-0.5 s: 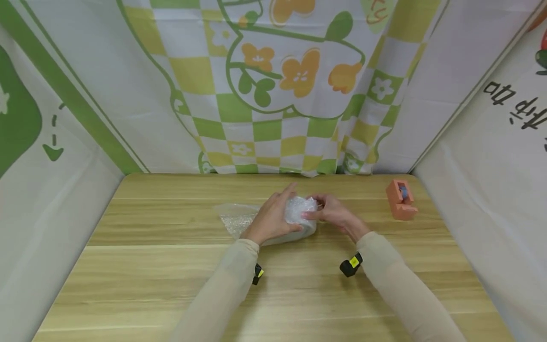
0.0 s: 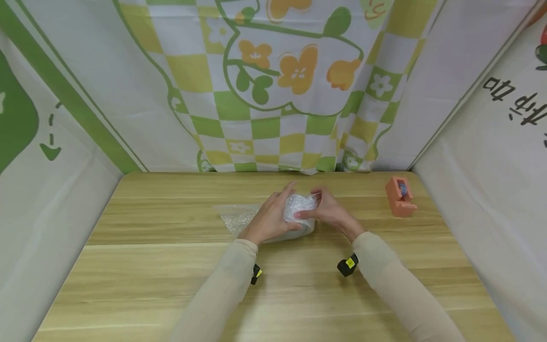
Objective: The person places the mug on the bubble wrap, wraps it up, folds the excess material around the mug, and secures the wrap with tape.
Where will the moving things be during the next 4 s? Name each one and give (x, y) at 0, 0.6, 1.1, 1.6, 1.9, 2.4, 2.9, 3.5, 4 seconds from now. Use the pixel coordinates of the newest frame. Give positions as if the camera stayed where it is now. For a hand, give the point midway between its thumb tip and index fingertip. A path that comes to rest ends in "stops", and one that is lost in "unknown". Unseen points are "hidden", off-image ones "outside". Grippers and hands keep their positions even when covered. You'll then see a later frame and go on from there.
right hand: (296, 202) (295, 200) (305, 202) (317, 208) (322, 216) (311, 214) (308, 214) (313, 210) (307, 214)

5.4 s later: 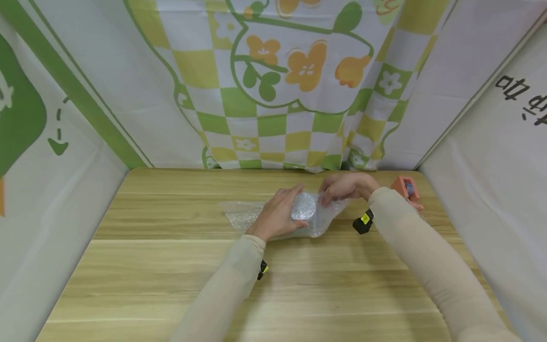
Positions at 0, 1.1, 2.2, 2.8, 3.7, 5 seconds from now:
left hand: (297, 204) (304, 211) (300, 204) (289, 203) (288, 203) (279, 219)
right hand: (312, 204) (317, 199) (298, 207) (297, 208) (303, 202) (303, 205)

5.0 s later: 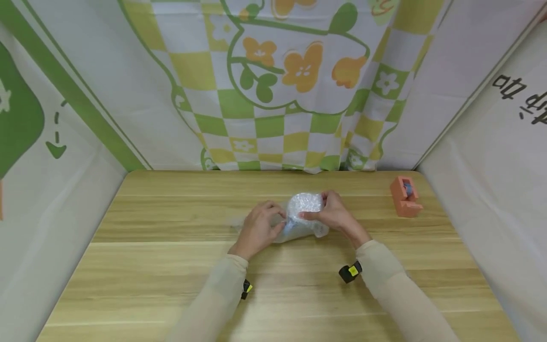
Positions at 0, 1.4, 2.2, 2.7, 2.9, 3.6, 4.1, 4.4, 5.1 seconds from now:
left hand: (278, 220) (274, 230) (272, 225) (271, 227) (279, 229) (262, 208) (265, 223) (265, 226) (266, 202)

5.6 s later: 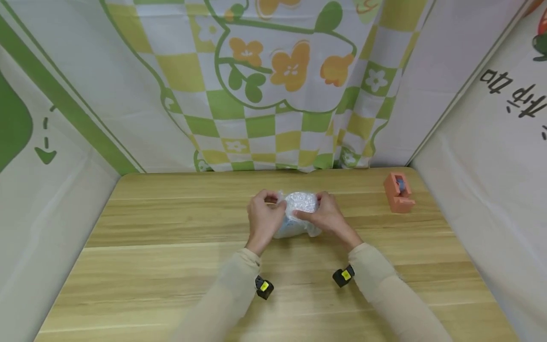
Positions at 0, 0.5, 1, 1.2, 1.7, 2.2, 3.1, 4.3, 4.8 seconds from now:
left hand: (275, 199) (286, 195) (287, 196) (284, 196) (278, 195) (282, 198) (287, 204) (288, 211) (292, 217)
right hand: (297, 205) (297, 204) (295, 207) (300, 205) (295, 209) (295, 211) (304, 212) (297, 217) (298, 222)

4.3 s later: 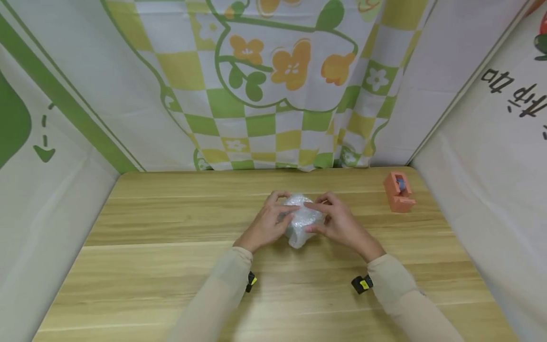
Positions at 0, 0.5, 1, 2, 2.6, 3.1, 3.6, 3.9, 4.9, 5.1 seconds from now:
right hand: (297, 216) (298, 221) (299, 221) (397, 201) (393, 197) (401, 202) (405, 205) (403, 208) (397, 207) (396, 207)

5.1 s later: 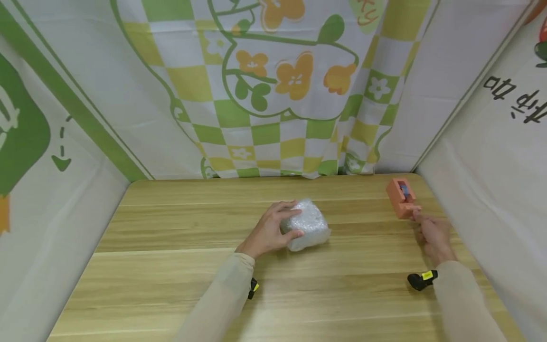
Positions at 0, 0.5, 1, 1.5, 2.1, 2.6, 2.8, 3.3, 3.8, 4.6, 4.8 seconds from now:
strip of clear tape: (415, 213) (401, 222) (349, 212) (305, 213) stops
right hand: (401, 213) (387, 214) (338, 210) (297, 212) (294, 214) (299, 214) (301, 217) (299, 225) (299, 213) (298, 205) (298, 207)

